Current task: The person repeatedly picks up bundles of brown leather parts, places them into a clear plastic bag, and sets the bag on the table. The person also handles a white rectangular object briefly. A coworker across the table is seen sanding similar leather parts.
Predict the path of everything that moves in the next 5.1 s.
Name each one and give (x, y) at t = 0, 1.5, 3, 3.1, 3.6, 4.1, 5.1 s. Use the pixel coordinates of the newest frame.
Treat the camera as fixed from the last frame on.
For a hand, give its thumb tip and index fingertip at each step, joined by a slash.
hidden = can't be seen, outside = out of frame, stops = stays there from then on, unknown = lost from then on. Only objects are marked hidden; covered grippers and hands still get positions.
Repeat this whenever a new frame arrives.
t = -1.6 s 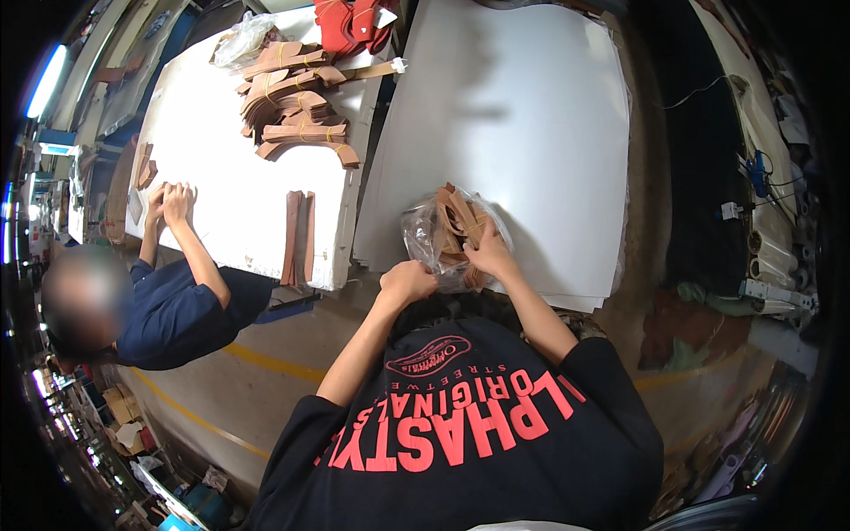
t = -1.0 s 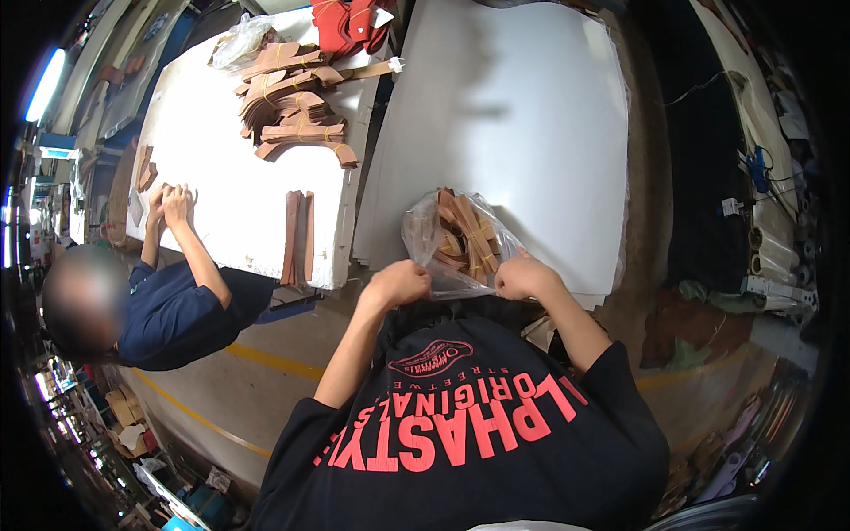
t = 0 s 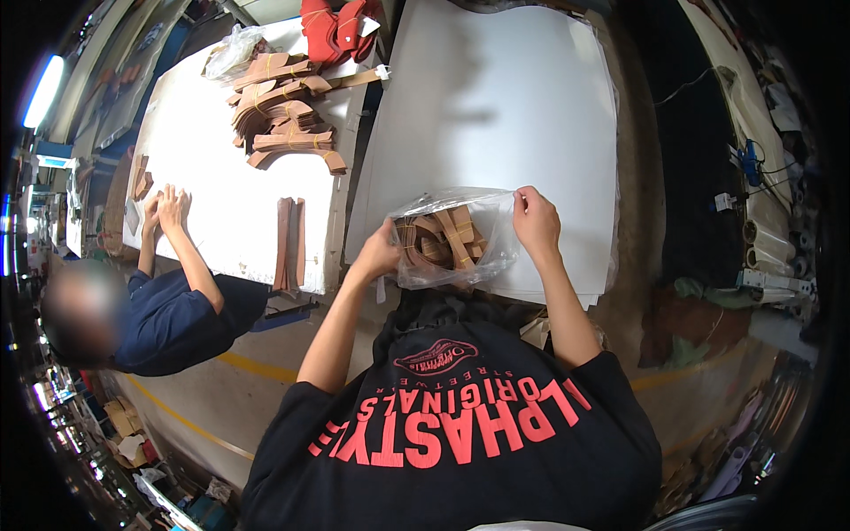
clear plastic bag: (449, 242) (435, 246) (445, 290) (445, 290) (445, 290) (426, 252) (434, 247)
bundle of brown leather parts: (454, 236) (437, 246) hidden hidden hidden hidden hidden
bundle of brown leather parts: (274, 97) (260, 105) (378, 230) (384, 215) (443, 231) (485, 193) (428, 236)
left hand: (402, 247)/(388, 217) (382, 282)/(397, 245) (360, 240)/(385, 218) (369, 248)/(382, 213) (437, 277)/(419, 221) (375, 255)/(366, 254) (402, 277)/(380, 222)
right hand: (517, 195)/(518, 195) (279, 121)/(276, 95) (406, 226)/(381, 204) (428, 199)/(433, 157) (486, 246)/(437, 229) (481, 225)/(468, 191) (409, 260)/(425, 233)

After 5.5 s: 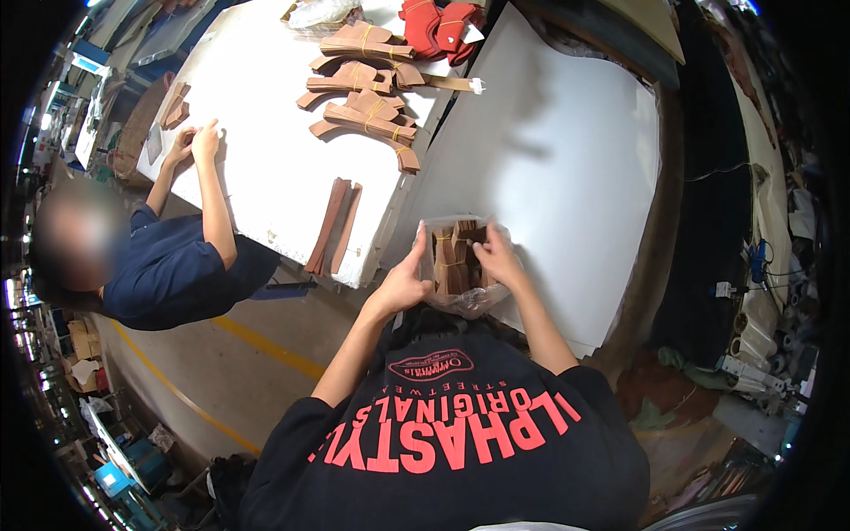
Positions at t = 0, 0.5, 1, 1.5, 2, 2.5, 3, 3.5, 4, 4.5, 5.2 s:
clear plastic bag: (461, 265) (468, 263) (471, 265) (481, 270) (481, 270) (484, 266) (469, 263) (471, 263) (482, 270) (474, 270) (465, 265)
bundle of brown leather parts: (364, 41) (364, 41) (361, 42) (453, 111) (451, 236) (477, 253) stops
white rectangular tag: hidden hidden hidden hidden (446, 299) (454, 310) (461, 311) hidden hidden hidden hidden
left hand: (426, 283)/(419, 221) (420, 292)/(427, 229) (415, 300)/(423, 243) (428, 234)/(433, 211) (427, 227)/(453, 220) (489, 251)/(473, 239) (498, 272)/(486, 253) (496, 259)/(487, 249) (499, 256)/(493, 255) (499, 256)/(490, 253) (466, 220)/(456, 225)
right hand: (477, 244)/(492, 213) (428, 123)/(431, 97) (376, 60)/(385, 19) (460, 136)/(487, 82) (486, 261)/(499, 220) (496, 303)/(497, 287) (515, 288)/(522, 290) (498, 312)/(496, 322) (509, 318)/(505, 324) (480, 338)/(473, 335) (507, 262)/(505, 254)

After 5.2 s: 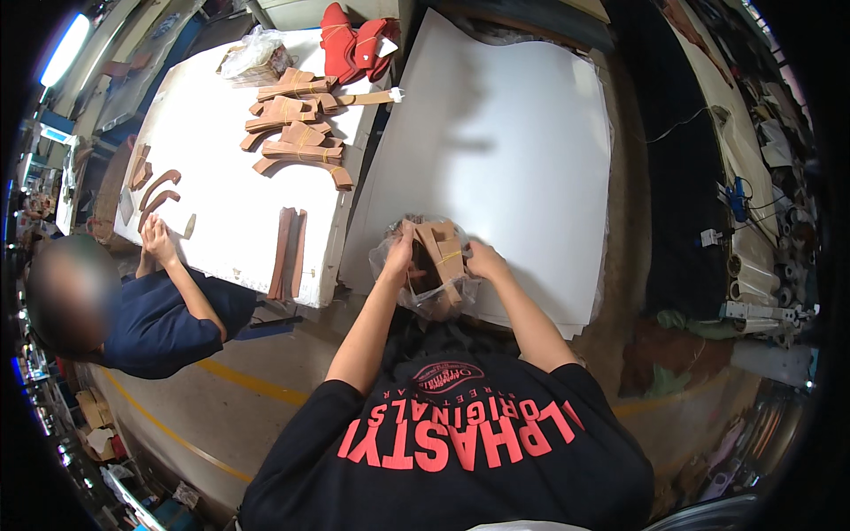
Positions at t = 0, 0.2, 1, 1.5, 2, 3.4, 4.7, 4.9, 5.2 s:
clear plastic bag: (428, 271) (430, 270) (424, 260) (425, 272) (422, 267) (434, 303) (416, 260) (416, 259) (422, 269)
bundle of brown leather parts: (304, 150) (304, 150) (304, 150) (304, 150) (303, 148) (444, 241) (413, 254) (413, 254) hidden
left hand: (415, 226)/(410, 233) (427, 229)/(404, 232) (376, 256)/(352, 224) (368, 279)/(367, 291) (375, 275)/(382, 295) (421, 287)/(413, 231) (377, 292)/(354, 231) (376, 296)/(379, 235) (375, 304)/(395, 253)
right hand: (468, 259)/(465, 251) (469, 242)/(468, 239) (465, 248)/(449, 222) (390, 226)/(395, 209) (320, 169)/(333, 130) (453, 265)/(434, 244) (450, 179)/(463, 138) (403, 164)/(409, 133) (294, 145)/(294, 102)

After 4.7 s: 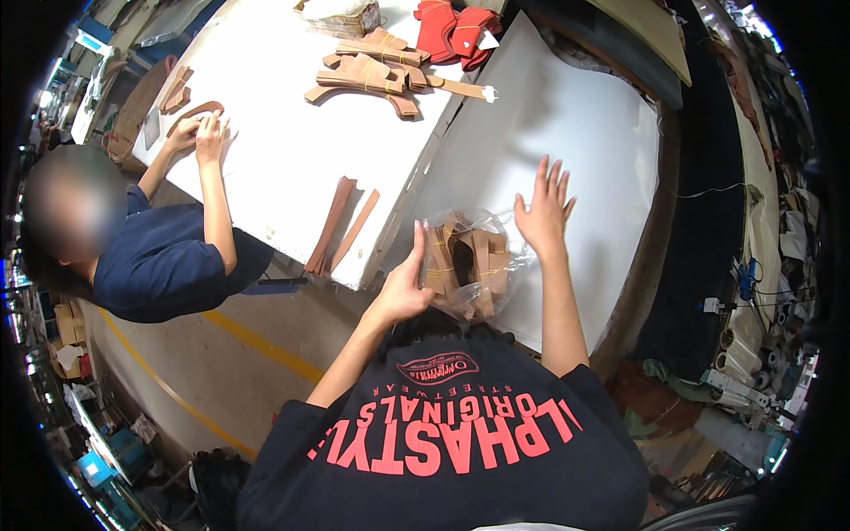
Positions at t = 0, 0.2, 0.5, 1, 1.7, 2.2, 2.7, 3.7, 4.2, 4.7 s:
clear plastic bag: (470, 265) (471, 264) (471, 274) (471, 274) (471, 274) (471, 274) (471, 274) (471, 274) (471, 274) (469, 285)
bundle of brown leather parts: (364, 78) (364, 78) (362, 77) (409, 121) (591, 411) (537, 424) (512, 468) (508, 473) (506, 460) (541, 399)
white rectangular tag: hidden hidden hidden hidden hidden (479, 389) (459, 438) (475, 443) (488, 403) hidden
left hand: (425, 288)/(418, 220) (423, 292)/(446, 232) (420, 299)/(454, 254) (412, 237)/(399, 217) (567, 403)/(554, 400) (555, 372)/(543, 377) (484, 457)/(517, 445) (532, 460)/(525, 454) (546, 406)/(533, 414) (490, 260)/(494, 244)
right hand: (520, 194)/(544, 158) (484, 167)/(498, 138) (366, 109)/(378, 65) (402, 128)/(433, 107) (587, 409)/(594, 409) (521, 428)/(550, 446) (487, 465)/(523, 491) (493, 486)/(500, 476) (502, 491)/(508, 477) (547, 416)/(547, 401)

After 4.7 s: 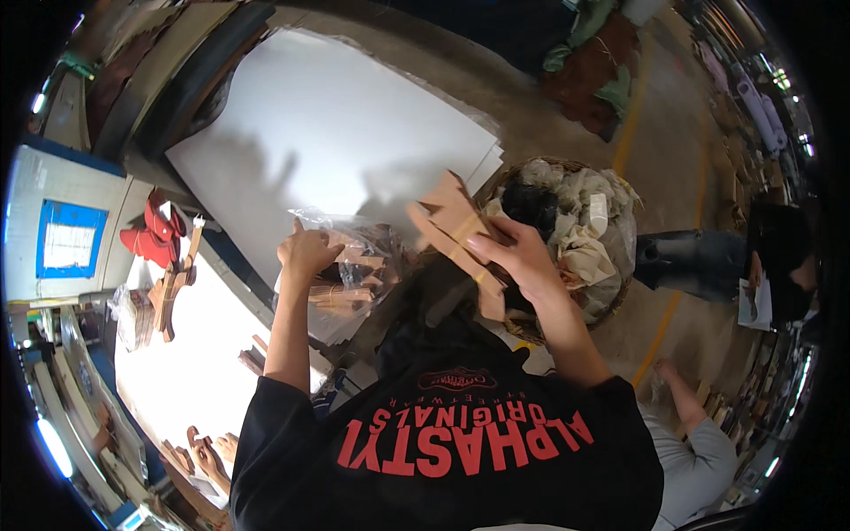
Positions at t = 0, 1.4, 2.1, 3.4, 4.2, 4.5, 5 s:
clear plastic bag: (348, 276) (337, 264) (336, 273) (328, 284) (330, 294) (332, 291) (303, 300)
bundle of brown leather parts: (458, 239) (336, 254) (336, 254) hidden hidden hidden hidden
bundle of brown leather parts: (166, 295) (166, 295) (163, 300) (317, 309) (310, 335) stops
white rectangular tag: hidden (304, 339) (384, 365) hidden hidden (368, 370) (315, 337)
left hand: (334, 249)/(326, 239) (345, 305)/(342, 287) (353, 314)/(350, 322) (376, 322)/(325, 321) (326, 353)/(345, 353) (316, 385)/(318, 379) (299, 381)/(292, 374)
right hand: (472, 239)/(472, 227) (408, 252)/(414, 249) (183, 279)/(165, 255) (315, 270)/(297, 287) (320, 224)/(341, 216) (324, 235)/(341, 220) (312, 318)/(317, 318)

